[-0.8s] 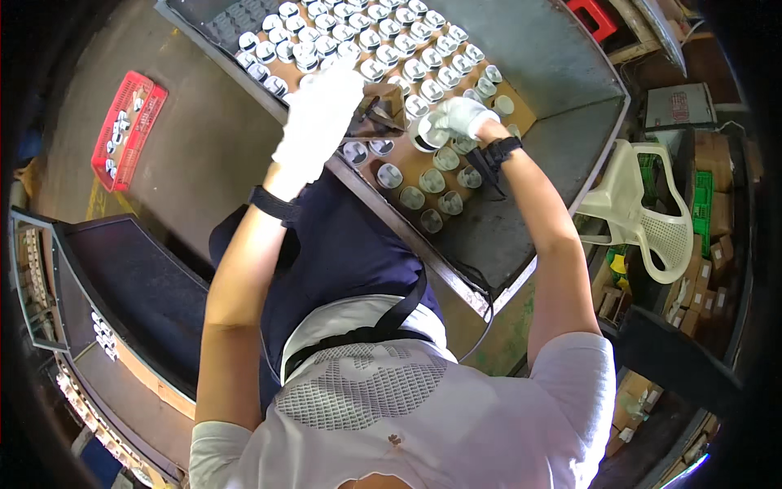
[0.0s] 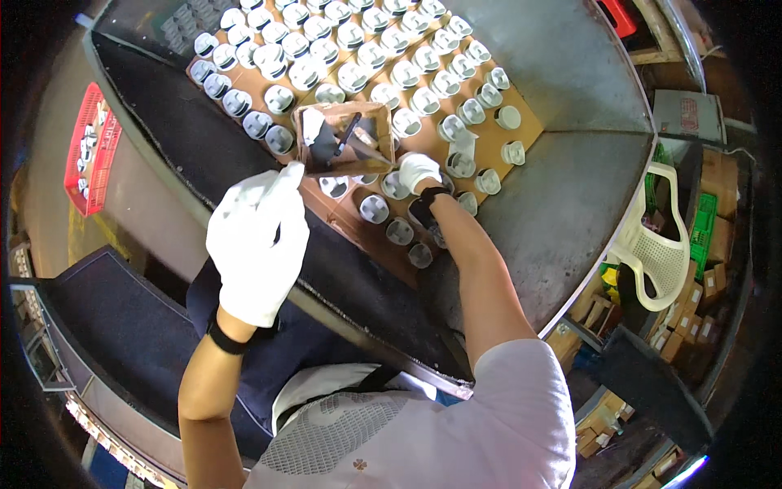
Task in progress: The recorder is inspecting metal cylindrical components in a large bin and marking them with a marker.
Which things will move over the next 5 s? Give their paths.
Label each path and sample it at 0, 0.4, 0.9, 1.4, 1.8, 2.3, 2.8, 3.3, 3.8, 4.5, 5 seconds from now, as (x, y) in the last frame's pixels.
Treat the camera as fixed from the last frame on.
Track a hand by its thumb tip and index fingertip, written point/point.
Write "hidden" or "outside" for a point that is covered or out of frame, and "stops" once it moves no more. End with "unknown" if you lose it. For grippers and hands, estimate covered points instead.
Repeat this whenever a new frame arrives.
silver metal piston: (461, 163) (451, 131) (448, 99) (456, 87) (439, 183) (406, 213) (399, 215) (408, 235) (391, 202) (380, 226) (372, 177)
left hand: (288, 199)/(299, 172) (287, 213)/(301, 174) (290, 198)/(299, 173) (305, 178)/(308, 164) (415, 237)/(423, 184) (422, 246)/(415, 192) (422, 235)/(421, 186) (423, 263)/(418, 190) (420, 232)/(406, 160) (420, 241)/(379, 157) (393, 189)/(421, 169)
right hand: (403, 166)/(406, 164) (449, 135)/(446, 128) (459, 108)/(454, 104) (453, 110)/(454, 82) (453, 182)/(444, 148) (434, 220)/(424, 193) (436, 213)/(428, 191) (456, 195)/(434, 165) (485, 186)/(465, 156) (468, 192)/(449, 170) (479, 202)/(464, 174)

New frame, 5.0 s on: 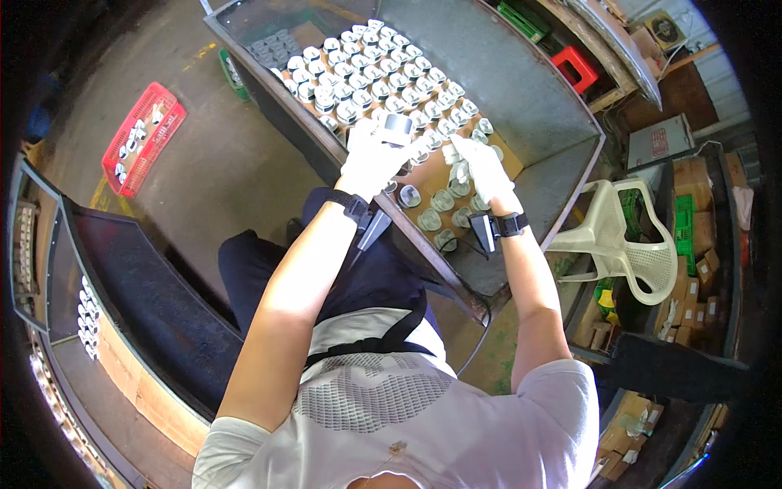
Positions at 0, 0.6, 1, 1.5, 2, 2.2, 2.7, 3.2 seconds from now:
silver metal piston: (395, 130) (382, 124) (402, 129) (399, 125) (363, 112) (270, 140) (208, 181) (197, 118)
left hand: (405, 150)/(422, 135) (397, 145)/(397, 124) (406, 148)/(413, 140) (416, 142)/(419, 127) (388, 144)/(381, 106) (255, 131)/(286, 119) (196, 174)/(225, 163) (181, 113)/(207, 106)
right hand: (460, 147)/(449, 140) (451, 141)/(439, 136) (452, 138)/(439, 125) (439, 133)/(431, 122) (411, 109)/(409, 104) (355, 87)/(359, 86) (342, 108)/(350, 108) (371, 102)/(366, 99)

